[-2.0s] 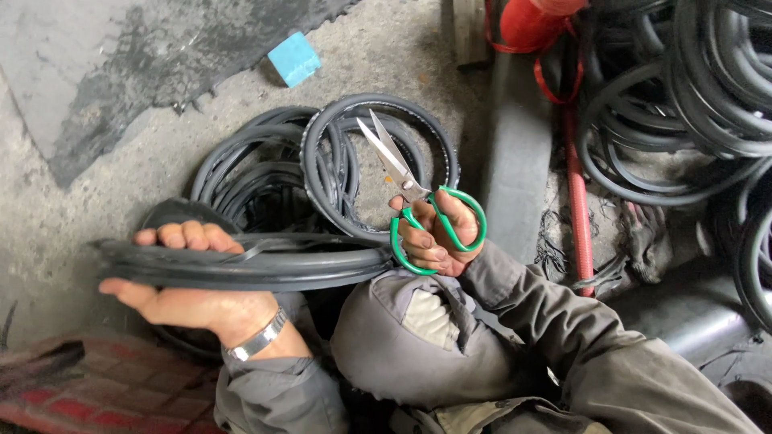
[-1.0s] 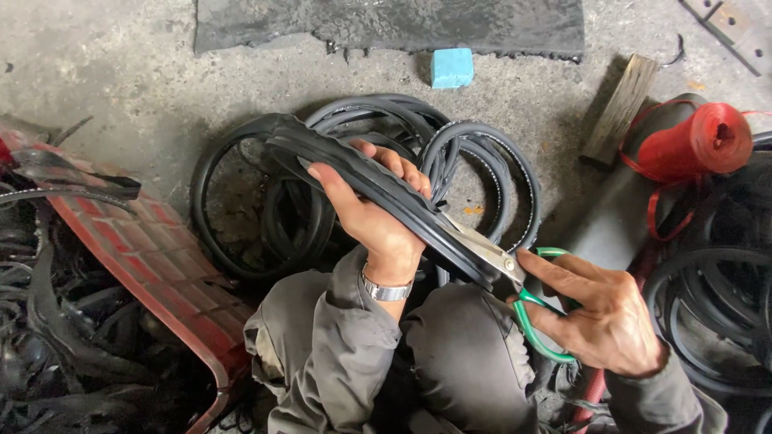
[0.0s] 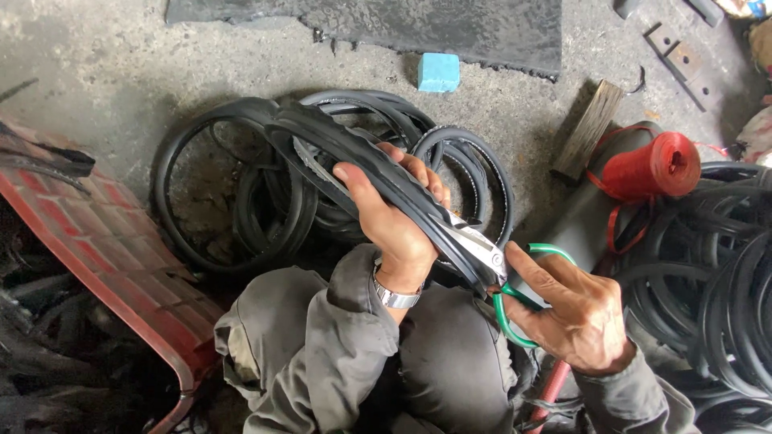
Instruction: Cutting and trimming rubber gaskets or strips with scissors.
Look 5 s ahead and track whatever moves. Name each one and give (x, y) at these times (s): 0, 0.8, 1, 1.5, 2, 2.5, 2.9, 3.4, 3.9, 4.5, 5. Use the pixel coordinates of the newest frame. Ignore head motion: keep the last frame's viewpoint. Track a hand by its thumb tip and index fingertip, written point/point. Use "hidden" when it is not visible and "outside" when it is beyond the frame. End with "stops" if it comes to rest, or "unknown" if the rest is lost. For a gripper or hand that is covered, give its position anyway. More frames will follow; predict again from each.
green-handled scissors: (499, 265) (488, 254) (488, 251) (486, 243) (492, 244) (489, 234) (506, 241) (525, 271) (488, 261) (477, 250) (479, 245)
black rubber gasket ring: (382, 197) (370, 193) (371, 189) (375, 187) (382, 189) (387, 186) (411, 180) (406, 187) (374, 193) stops
left hand: (332, 172)/(399, 158) (333, 169)/(397, 156) (344, 173)/(407, 160) (356, 171)/(415, 160) (373, 174)/(429, 165) (383, 180)/(440, 172) (342, 146)/(409, 128) (306, 160)/(397, 133) (310, 168)/(384, 156) (320, 170)/(394, 159) (333, 169)/(402, 164)
right hand: (500, 298)/(511, 244) (487, 287)/(497, 235) (486, 280)/(497, 231) (492, 278)/(497, 226) (495, 277)/(503, 220) (493, 272)/(500, 217) (507, 274)/(518, 223) (521, 295)/(545, 247) (485, 286)/(498, 239) (473, 276)/(486, 226) (484, 275)/(490, 223)

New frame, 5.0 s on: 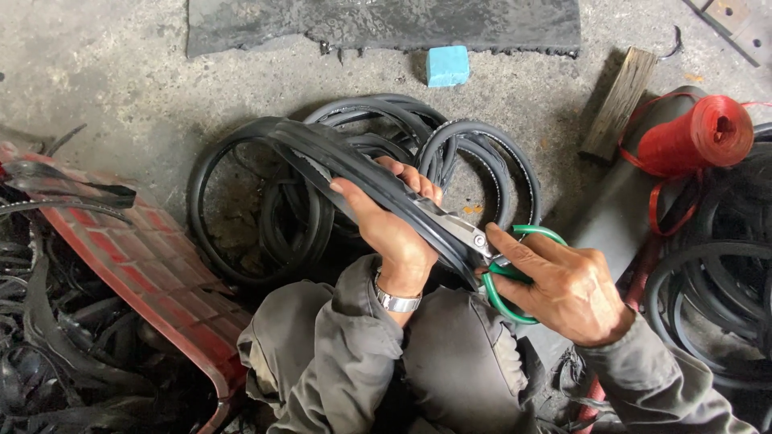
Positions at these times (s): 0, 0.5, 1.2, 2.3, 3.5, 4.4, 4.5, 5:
green-handled scissors: (484, 247) (482, 244) (486, 234) (482, 257) (481, 253) (481, 239) (482, 235) (532, 221)
black rubber gasket ring: (374, 200) (375, 197) (382, 201) (370, 205) (368, 204) (380, 197) (384, 194) (429, 190)
left hand: (328, 185)/(396, 172) (347, 190)/(413, 176) (360, 187)/(419, 172) (296, 192)/(364, 167) (314, 184)/(378, 166) (349, 188)/(407, 174) (358, 187)/(413, 172) (411, 173)/(441, 142)
right hand: (493, 278)/(493, 224) (487, 274)/(491, 219) (501, 270)/(494, 222) (480, 287)/(488, 232) (487, 287)/(490, 229) (493, 271)/(489, 214) (497, 268)/(493, 212) (531, 249)/(550, 202)

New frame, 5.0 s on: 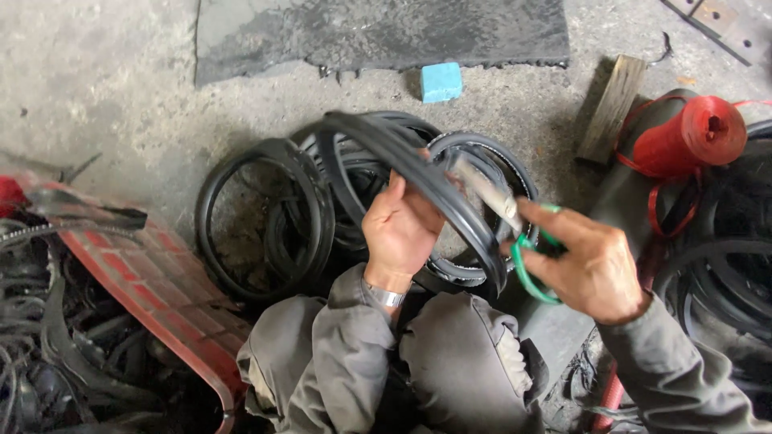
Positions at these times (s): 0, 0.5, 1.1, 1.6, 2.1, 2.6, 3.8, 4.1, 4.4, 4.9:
green-handled scissors: (511, 222) (538, 227) (514, 260) (501, 260) (501, 256) (496, 246) (504, 250) (533, 234) (529, 266) (522, 265)
black rubber gasket ring: (413, 197) (398, 201) (397, 208) (395, 209) (394, 208) (391, 205) (403, 204) (412, 210) stops
left hand: (394, 182)/(422, 152) (351, 171)/(397, 148) (368, 200)/(402, 179) (381, 215)/(414, 193) (387, 217)/(417, 196) (411, 222)/(433, 203) (431, 235)/(446, 213) (404, 220)/(431, 180) (401, 214)/(433, 192) (406, 213)/(437, 191)
right hand: (512, 249)/(528, 202) (533, 250)/(541, 212) (518, 289)/(522, 238) (510, 288)/(507, 235) (512, 290)/(510, 233) (505, 278)/(506, 226) (501, 291)/(513, 215) (538, 283)/(554, 212) (537, 306)/(544, 241) (533, 298)/(535, 243)

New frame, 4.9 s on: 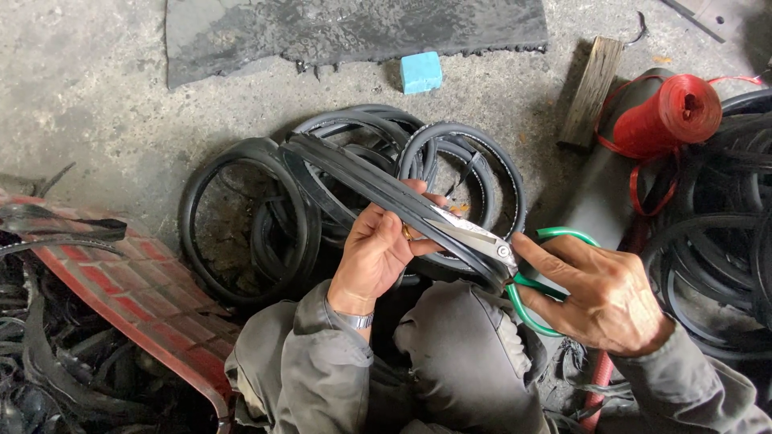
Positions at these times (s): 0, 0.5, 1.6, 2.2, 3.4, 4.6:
green-handled scissors: (508, 257) (501, 257) (503, 252) (497, 248) (494, 267) (504, 264)
left hand: (389, 211)/(420, 187) (393, 217)/(421, 190) (423, 231)/(451, 207) (425, 228)/(445, 206) (387, 231)/(404, 191) (384, 220)/(402, 183)
right hand: (520, 289)/(519, 234) (516, 292)/(511, 234) (516, 285)/(512, 227) (513, 282)/(507, 226) (501, 298)/(501, 240) (509, 295)/(513, 237)

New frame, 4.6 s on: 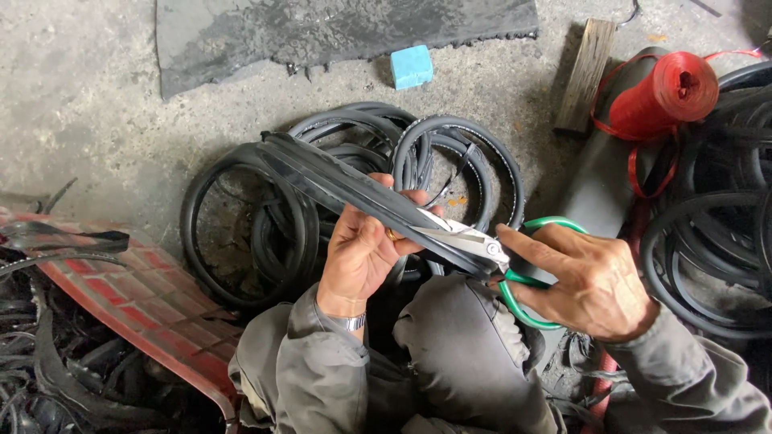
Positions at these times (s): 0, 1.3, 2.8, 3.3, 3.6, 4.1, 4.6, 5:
green-handled scissors: (497, 254) (506, 256) (507, 256) (502, 254) (500, 256) (489, 248) (486, 240) (524, 228)
black rubber gasket ring: (380, 205) (388, 210) (365, 226) (375, 215) (380, 214) (378, 210) (382, 211) (373, 221)
left hand: (373, 217)/(390, 178) (412, 228)/(423, 186) (323, 222)/(346, 177) (376, 223)/(390, 186) (386, 225)/(401, 191) (394, 225)/(407, 192) (427, 239)/(436, 208) (327, 208)/(360, 175)
right hand: (504, 285)/(504, 226) (513, 294)/(513, 226) (508, 299)/(510, 226) (504, 292)/(504, 224) (501, 295)/(502, 229) (493, 290)/(494, 219) (494, 286)/(493, 215) (517, 269)/(524, 201)

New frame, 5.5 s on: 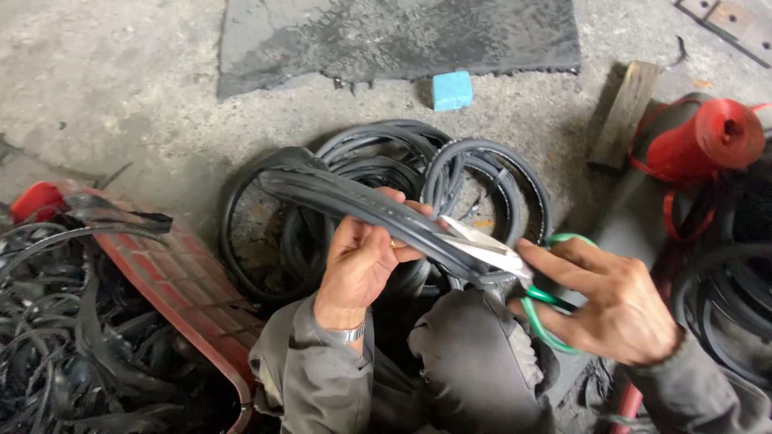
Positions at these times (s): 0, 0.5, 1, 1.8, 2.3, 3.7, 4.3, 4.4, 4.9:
green-handled scissors: (519, 268) (504, 267) (492, 261) (505, 256) (503, 259) (499, 260) (490, 261) (489, 260) (497, 257)
black rubber gasket ring: (380, 223) (380, 224) (382, 223) (394, 224) (399, 222) (386, 229) (391, 232) stops
left hand: (377, 227)/(397, 194) (395, 236)/(412, 207) (403, 241)/(420, 212) (421, 245)/(434, 214) (452, 256)/(461, 224) (376, 234)/(396, 199) (395, 247)/(416, 213) (395, 247)/(415, 213) (402, 243)/(424, 212)
right hand: (526, 310)/(527, 243) (514, 302)/(507, 245) (498, 300)/(493, 237) (504, 299)/(506, 234) (505, 305)/(503, 244) (497, 298)/(499, 236) (488, 303)/(484, 239) (488, 302)/(483, 238) (500, 300)/(491, 235)

